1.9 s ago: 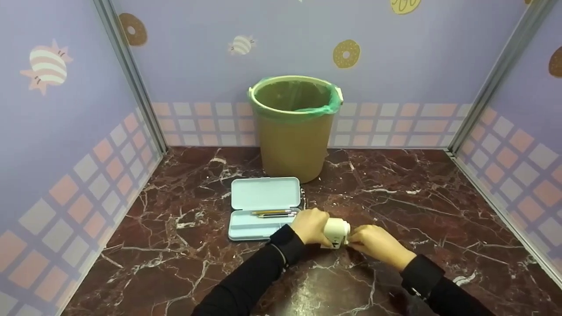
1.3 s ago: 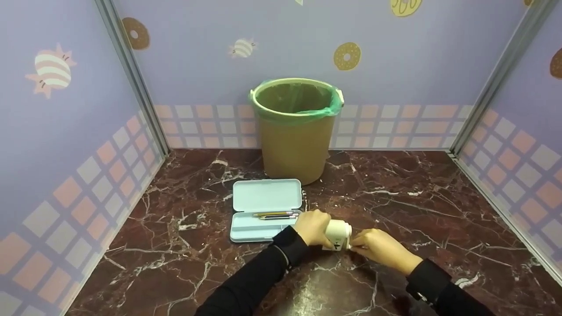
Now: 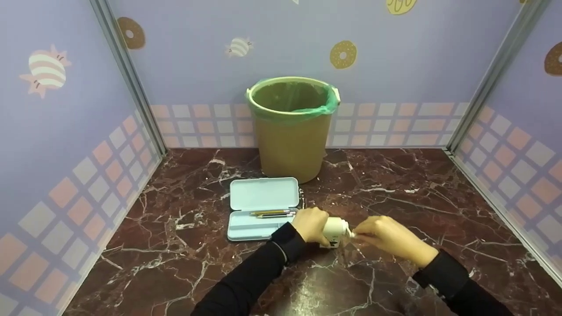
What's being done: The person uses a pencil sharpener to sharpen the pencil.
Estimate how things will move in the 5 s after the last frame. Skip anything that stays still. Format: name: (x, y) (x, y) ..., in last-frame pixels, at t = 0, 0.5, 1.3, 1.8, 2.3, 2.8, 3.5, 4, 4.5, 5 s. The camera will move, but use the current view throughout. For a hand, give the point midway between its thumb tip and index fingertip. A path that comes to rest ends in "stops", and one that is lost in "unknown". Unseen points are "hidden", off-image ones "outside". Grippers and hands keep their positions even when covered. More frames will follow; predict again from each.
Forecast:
right hand: (351, 236) (350, 225) (347, 211) (345, 207) (344, 210) (344, 213) (344, 220) (346, 232) (345, 239) (346, 243)

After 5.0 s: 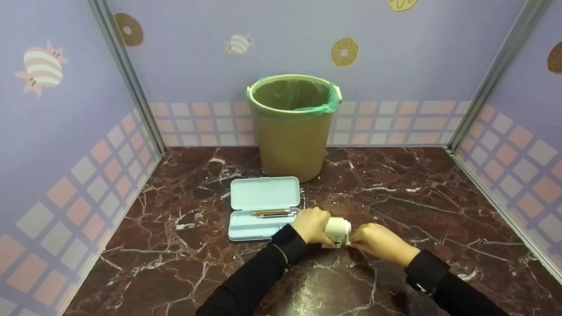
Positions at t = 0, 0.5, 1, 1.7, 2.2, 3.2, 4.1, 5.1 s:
right hand: (348, 243) (352, 245) (353, 244) (355, 234) (354, 218) (347, 207) (351, 227) (348, 241)

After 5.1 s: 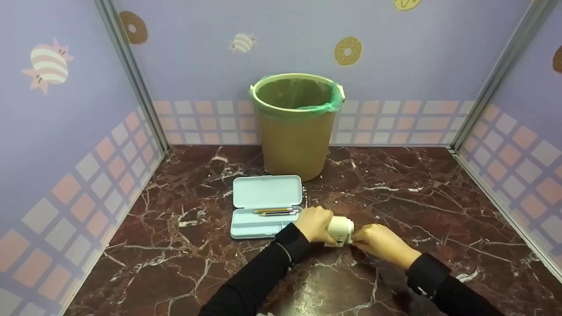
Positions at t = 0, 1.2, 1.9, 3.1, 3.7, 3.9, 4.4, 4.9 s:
right hand: (350, 240) (357, 238) (357, 219) (349, 211) (353, 225) (354, 230) (352, 236) (351, 243)

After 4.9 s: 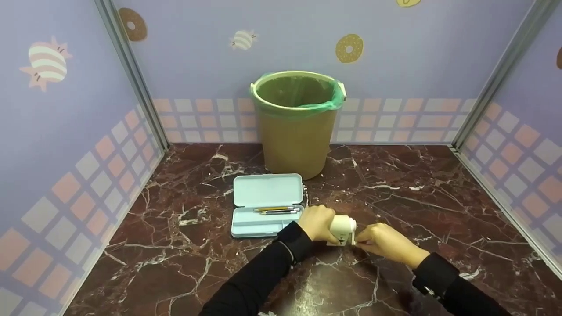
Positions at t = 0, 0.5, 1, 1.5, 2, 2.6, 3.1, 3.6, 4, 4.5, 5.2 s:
right hand: (352, 241) (354, 242) (358, 239) (360, 226) (357, 215) (354, 205) (351, 210) (357, 226) (353, 236) (355, 242) (356, 244)

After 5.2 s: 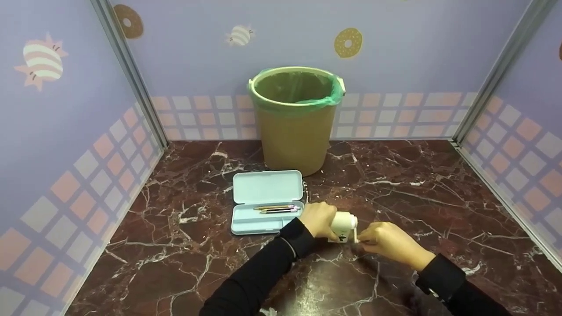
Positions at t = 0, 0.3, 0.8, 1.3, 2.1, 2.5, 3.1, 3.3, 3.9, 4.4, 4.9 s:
right hand: (356, 240) (356, 239) (360, 228) (359, 212) (354, 202) (353, 212) (358, 227) (357, 232) (354, 238) (357, 240) (360, 230)

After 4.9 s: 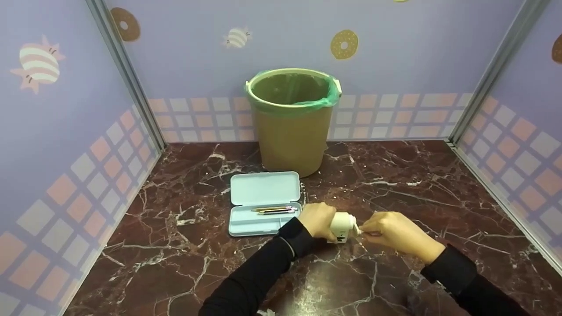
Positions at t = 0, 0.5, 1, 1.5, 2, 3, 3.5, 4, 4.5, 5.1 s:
right hand: (357, 231) (359, 218) (357, 212) (353, 203) (352, 212) (356, 240) (360, 223) (356, 208) (354, 202) (352, 215)

